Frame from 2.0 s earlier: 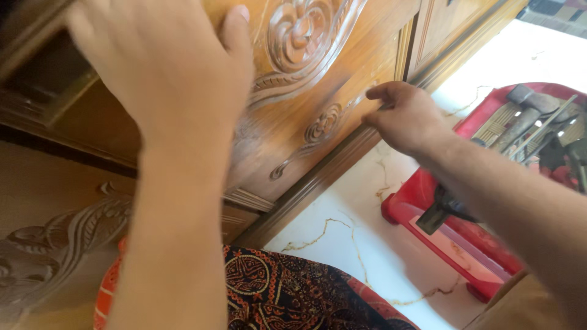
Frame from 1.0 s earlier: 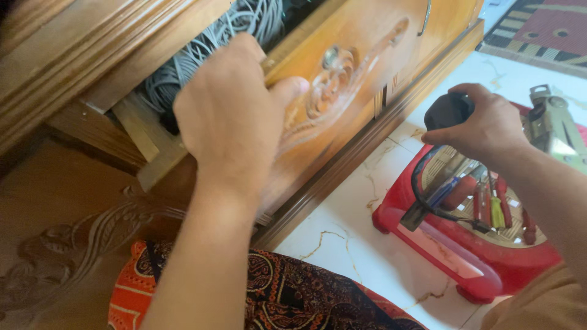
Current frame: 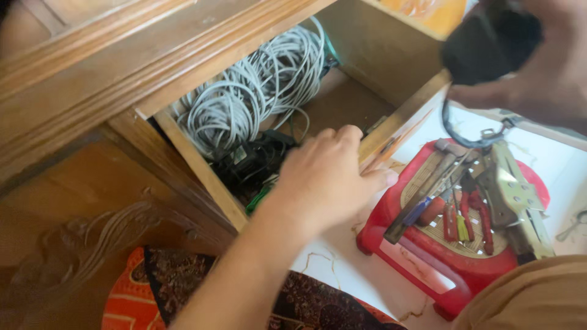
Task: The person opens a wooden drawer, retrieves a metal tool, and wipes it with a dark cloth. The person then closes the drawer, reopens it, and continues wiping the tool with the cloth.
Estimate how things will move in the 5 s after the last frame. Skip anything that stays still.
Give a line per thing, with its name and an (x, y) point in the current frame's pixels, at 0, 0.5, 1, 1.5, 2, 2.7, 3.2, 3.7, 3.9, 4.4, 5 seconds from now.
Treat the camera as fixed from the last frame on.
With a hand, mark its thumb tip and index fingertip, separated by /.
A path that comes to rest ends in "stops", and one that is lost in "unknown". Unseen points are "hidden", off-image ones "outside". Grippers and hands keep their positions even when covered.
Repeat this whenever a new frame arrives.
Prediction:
carved wooden drawer: (312, 115) (331, 134) stops
black switch unit with cable: (491, 44) (302, 6) (275, 90) (268, 95) (271, 90) (268, 86) (274, 87) (260, 80) (255, 84) (262, 94) (269, 101)
left hand: (384, 175)/(345, 142) (334, 75)/(338, 63) (242, 68)/(282, 100) (262, 74)/(283, 108) (264, 70)/(283, 109) (261, 60)/(280, 104) (268, 58)/(287, 104) (244, 53)/(274, 79) (240, 59)/(270, 71) (251, 68)/(272, 78) (259, 76)/(270, 89)
right hand: (447, 95)/(478, 19) (308, 102)/outside (290, 119)/(256, 57) (286, 158)/(253, 53) (371, 201)/(338, 171) (318, 113)/(327, 71) (319, 113)/(330, 62) (249, 42)/outside (242, 64)/(270, 49) (280, 153)/(271, 92) (280, 74)/(271, 70)

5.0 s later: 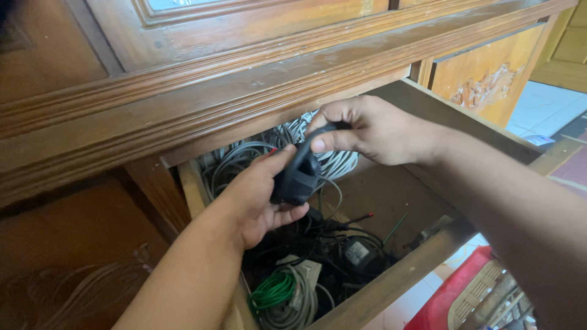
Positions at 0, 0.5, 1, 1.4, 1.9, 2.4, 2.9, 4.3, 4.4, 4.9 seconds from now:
black switch unit with cable: (297, 174) (299, 151) (308, 171) (340, 231) (328, 262) (321, 266) (320, 258) hidden hidden hidden
left hand: (291, 147)/(300, 160) (269, 116)/(302, 148) (289, 137)/(304, 150) (320, 218)/(329, 221) (310, 262)/(303, 254) (312, 242)/(297, 241) (333, 212)/(329, 203) outside/(548, 314) outside/(543, 324) outside
right hand: (314, 149)/(305, 144) (309, 111)/(314, 115) (303, 166)/(309, 152) (331, 220)/(329, 219) (331, 282)/(316, 254) (349, 295)/(320, 264) (375, 188)/(379, 136) outside outside outside

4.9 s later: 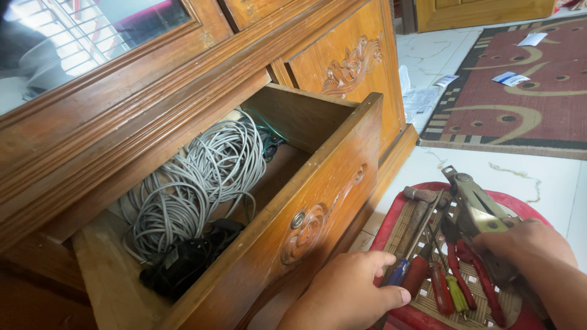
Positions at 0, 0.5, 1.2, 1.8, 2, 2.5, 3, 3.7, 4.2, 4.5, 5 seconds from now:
metal scissor jack: (491, 231) (493, 216) (217, 155) (162, 232) (143, 230) (151, 226) (167, 225) (162, 219) (179, 213) (191, 209) (193, 222)
left hand: (405, 300)/(389, 262) (413, 288)/(396, 248) (220, 181)/(268, 131) (65, 239)/(118, 189) (46, 230)/(102, 183) (74, 219)/(120, 178) (94, 210)/(139, 177) (97, 206)/(150, 173) (118, 193)/(162, 169) (126, 189)/(174, 166) (123, 195)/(178, 178)
right hand: (482, 251)/(496, 249) (475, 203)/(491, 215) (254, 225)/(293, 139) (192, 220)/(251, 237) (188, 250)/(243, 263) (205, 247)/(221, 275) (222, 241)/(237, 277) outside/(259, 232) (228, 315)/(279, 257) (229, 313)/(282, 257) (237, 308)/(274, 255)

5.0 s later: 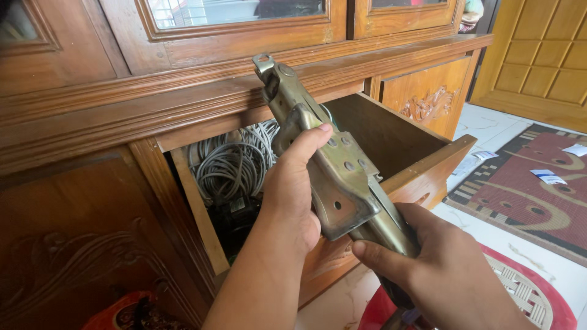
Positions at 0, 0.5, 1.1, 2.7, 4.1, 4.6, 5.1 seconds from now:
metal scissor jack: (339, 170) (338, 170) (330, 169) outside outside (256, 153) (314, 128)
black cloth: hidden hidden hidden hidden hidden outside (224, 189)
left hand: (322, 127)/(333, 132) (318, 124)/(329, 136) (309, 116)/(323, 132) unknown
right hand: (355, 249)/(378, 223) (358, 248)/(380, 232) (350, 257)/(368, 229) outside outside (316, 220)/(328, 246) (330, 207)/(354, 210)

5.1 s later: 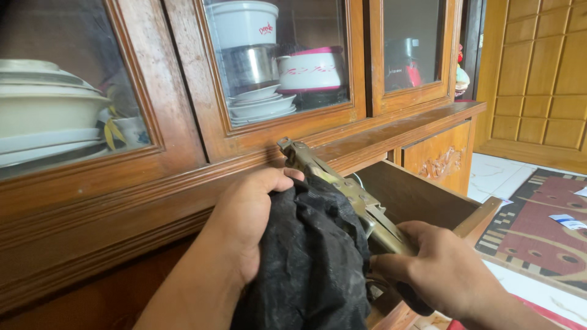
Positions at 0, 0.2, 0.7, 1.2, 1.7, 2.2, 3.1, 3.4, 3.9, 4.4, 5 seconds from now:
metal scissor jack: (358, 204) (354, 199) (345, 202) (342, 195) (346, 216) (347, 218) (359, 226) (350, 212) (345, 219) (348, 215) (344, 214)
black cloth: (310, 257) (323, 260) (351, 266) (343, 254) (423, 172) (313, 213) (352, 201) (403, 229) (331, 198) (355, 224) (393, 249)
left hand: (283, 186)/(296, 182) (298, 192)/(309, 193) (343, 192)/(338, 214) (340, 188)/(353, 195) (336, 189)/(346, 200) (318, 196)/(341, 191) (308, 195)/(353, 185) (298, 196)/(354, 188) (298, 195)/(349, 189) (298, 195)/(356, 189) (293, 198)/(345, 190)
right hand: (380, 266)/(397, 266) (378, 266)/(400, 235) (396, 276)/(396, 236) (353, 294)/(342, 243) (445, 144)/(447, 128) (332, 217)/(318, 176) (363, 200)/(357, 188) (407, 233)/(396, 212) (345, 207)/(329, 190) (375, 245)/(349, 231) (405, 240)/(378, 232)

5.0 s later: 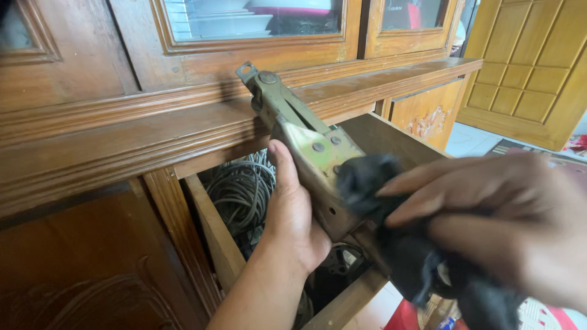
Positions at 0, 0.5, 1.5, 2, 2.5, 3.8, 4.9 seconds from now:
black cloth: (408, 229) (324, 149) (351, 122) (364, 188) (396, 228) (306, 162) (385, 101)
right hand: (426, 218)/(389, 205) (347, 163)/(322, 134) (362, 111)/(323, 106) (398, 190)/(355, 162) (430, 213)/(386, 194) (345, 170)/(298, 161) (412, 93)/(366, 84)

